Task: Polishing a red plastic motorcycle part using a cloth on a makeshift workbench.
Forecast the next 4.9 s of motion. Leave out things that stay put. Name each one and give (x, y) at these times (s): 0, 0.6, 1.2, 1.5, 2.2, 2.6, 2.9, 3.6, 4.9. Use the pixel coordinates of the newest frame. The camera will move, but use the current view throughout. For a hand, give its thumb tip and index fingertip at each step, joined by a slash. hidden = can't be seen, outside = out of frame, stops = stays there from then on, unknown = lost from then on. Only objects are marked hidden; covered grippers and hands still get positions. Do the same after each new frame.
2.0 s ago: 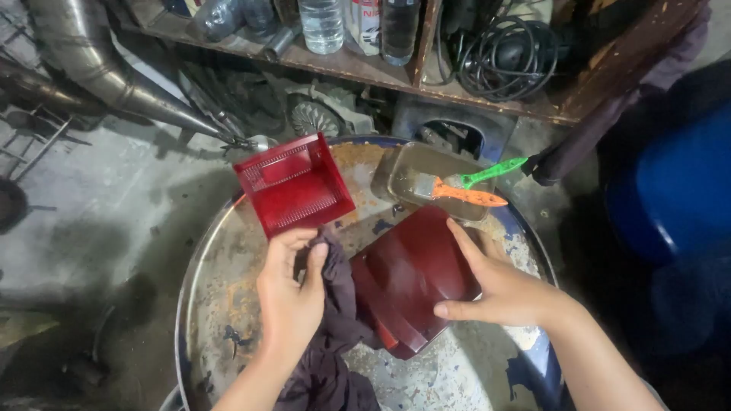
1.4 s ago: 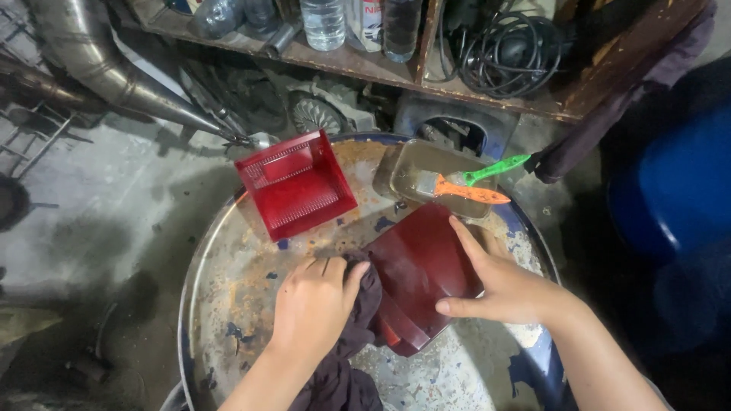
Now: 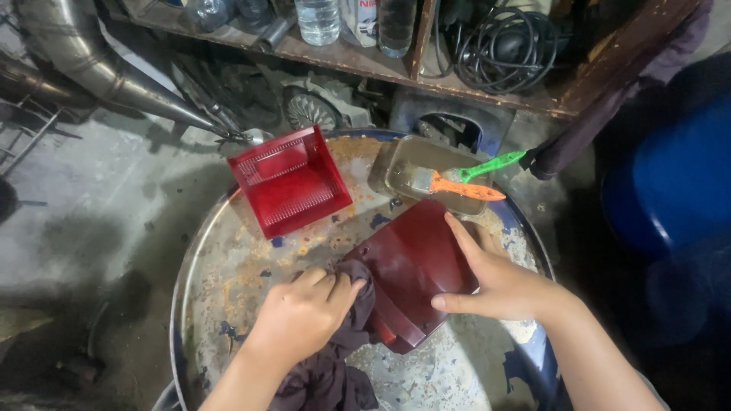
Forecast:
dark red plastic tail light housing: (411, 274) (410, 272) (409, 273) (409, 272) (408, 272) (408, 271) (410, 272) (412, 264) (429, 266)
dark purple cloth: (331, 348) (321, 361) (327, 365) (324, 369) (323, 369) (323, 368) (327, 367) (313, 336) (332, 367)
left hand: (361, 284)/(335, 298) (339, 284)/(335, 286) (369, 325)/(372, 328) (359, 312)/(365, 317) (373, 330)/(379, 333) (363, 322)/(363, 324) (354, 303)/(354, 294) (425, 376)/(426, 329) (373, 354)/(367, 273)
right hand: (432, 299)/(440, 210) (432, 303)/(441, 208) (429, 300)/(441, 212) (429, 301)/(440, 211) (429, 302)/(438, 211) (430, 304)/(440, 213) (432, 302)/(443, 216) (434, 304)/(457, 208) (481, 220)/(472, 232)

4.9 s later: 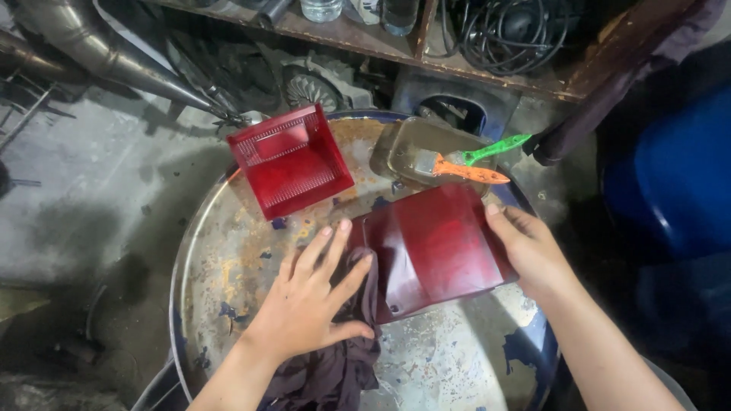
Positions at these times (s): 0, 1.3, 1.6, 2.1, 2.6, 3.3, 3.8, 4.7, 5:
dark red plastic tail light housing: (432, 250) (409, 250) (403, 247) (394, 246) (390, 242) (375, 229) (371, 234) (409, 263) (409, 263)
dark purple cloth: (333, 348) (327, 331) (323, 332) (307, 313) (321, 302) (309, 299) (339, 324) (330, 344) (319, 344)
left hand: (374, 337)/(370, 255) (357, 286)/(328, 226) (344, 276)/(321, 220) (404, 319)/(384, 255) (399, 325)/(419, 280) (394, 303)/(400, 269) (362, 276)/(309, 226) (366, 314)/(355, 236) (333, 260)/(333, 227)
right hand: (486, 203)/(475, 216) (449, 319)/(459, 215) (423, 329)/(452, 214) (415, 335)/(451, 220) (418, 341)/(443, 223) (429, 321)/(427, 232) (432, 255)/(436, 217) (473, 203)/(462, 201) (465, 243)/(482, 198)

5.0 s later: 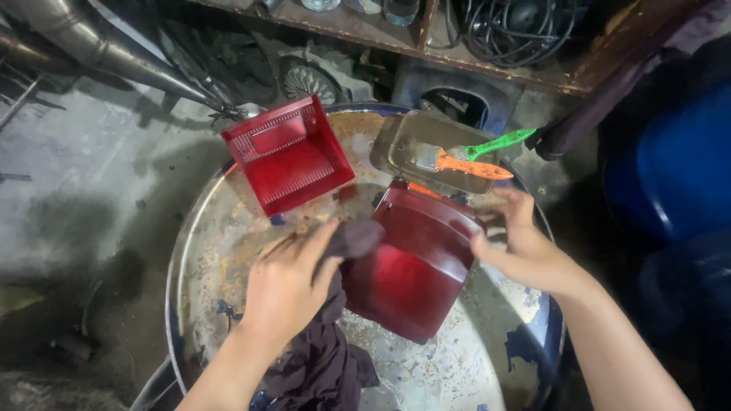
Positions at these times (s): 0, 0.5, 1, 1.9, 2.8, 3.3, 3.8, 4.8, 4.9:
dark red plastic tail light housing: (411, 260) (421, 258) (417, 251) (411, 249) stops
dark purple cloth: (320, 342) (325, 346) (328, 347) (305, 313) (310, 313) (328, 341) (311, 316) (333, 347) (311, 312)
left hand: (334, 257)/(334, 223) (378, 281)/(367, 235) (373, 275)/(377, 246) (406, 270)/(398, 270) (433, 281)/(420, 302) (373, 244)/(369, 244) (409, 263)/(411, 255) (396, 268)/(394, 269) (416, 307)/(423, 310)
right hand: (469, 240)/(486, 194) (439, 313)/(472, 190) (437, 308)/(467, 190) (435, 304)/(448, 192) (440, 310)/(436, 181) (438, 306)/(432, 184) (446, 297)/(434, 184) (429, 305)/(432, 184) (435, 307)/(436, 186)

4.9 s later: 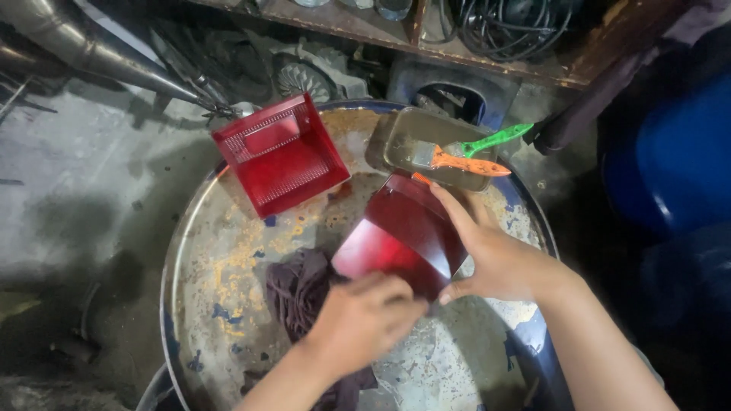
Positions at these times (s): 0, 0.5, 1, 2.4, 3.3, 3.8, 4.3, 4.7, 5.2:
dark purple cloth: (306, 314) (304, 311) (306, 313) (317, 340) (322, 352) (304, 312) (325, 347) (322, 352) (316, 343)
left hand: (413, 307)/(420, 309) (403, 314)/(412, 311) (402, 314)/(412, 316) (324, 268)/(320, 274) (373, 292)/(371, 297) (398, 325)/(402, 324) (366, 258)/(360, 256) (374, 269)/(386, 257) (411, 273)/(390, 270)

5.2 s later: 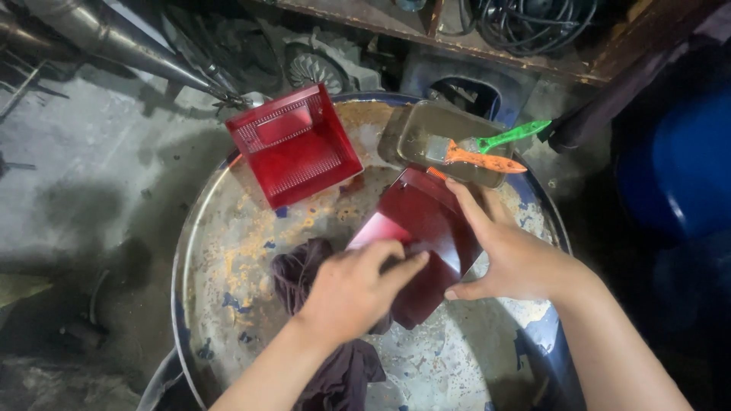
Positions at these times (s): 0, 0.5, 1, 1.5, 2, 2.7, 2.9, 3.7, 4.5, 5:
dark purple cloth: (326, 337) (310, 313) (317, 308) (338, 340) (320, 329) (337, 344) (313, 311) (313, 307) (332, 336) (332, 340)
left hand: (423, 270)/(401, 266) (406, 264)/(424, 253) (418, 293)/(446, 275) (362, 236)/(373, 217) (388, 278)/(423, 255) (391, 263)/(375, 255) (409, 299)/(424, 276) (392, 318)/(412, 319) (355, 248)/(355, 249) (350, 262)/(355, 257)

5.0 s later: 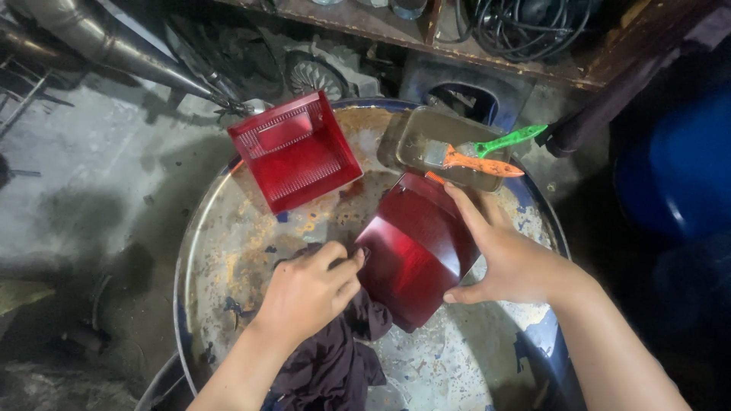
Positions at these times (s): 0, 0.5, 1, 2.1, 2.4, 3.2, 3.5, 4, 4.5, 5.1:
dark purple cloth: (333, 342) (334, 343) (327, 330) (341, 344) (316, 306) (317, 309) (344, 332) (319, 325) (316, 309) (324, 307)
left hand: (352, 266)/(357, 261) (351, 264)/(353, 252) (377, 289)/(382, 276) (378, 289)/(385, 293) (391, 321)/(405, 321) (409, 328)/(429, 328) (370, 245)/(374, 241) (421, 255)/(415, 250) (436, 283)/(457, 265) (445, 279)/(462, 260)
right hand: (443, 304)/(442, 180) (443, 305)/(440, 181) (444, 303)/(442, 182) (442, 303)/(444, 179) (446, 305)/(444, 179) (443, 303)/(443, 179) (440, 304)/(440, 181) (441, 302)/(444, 178) (459, 299)/(445, 182) (457, 298)/(438, 187)

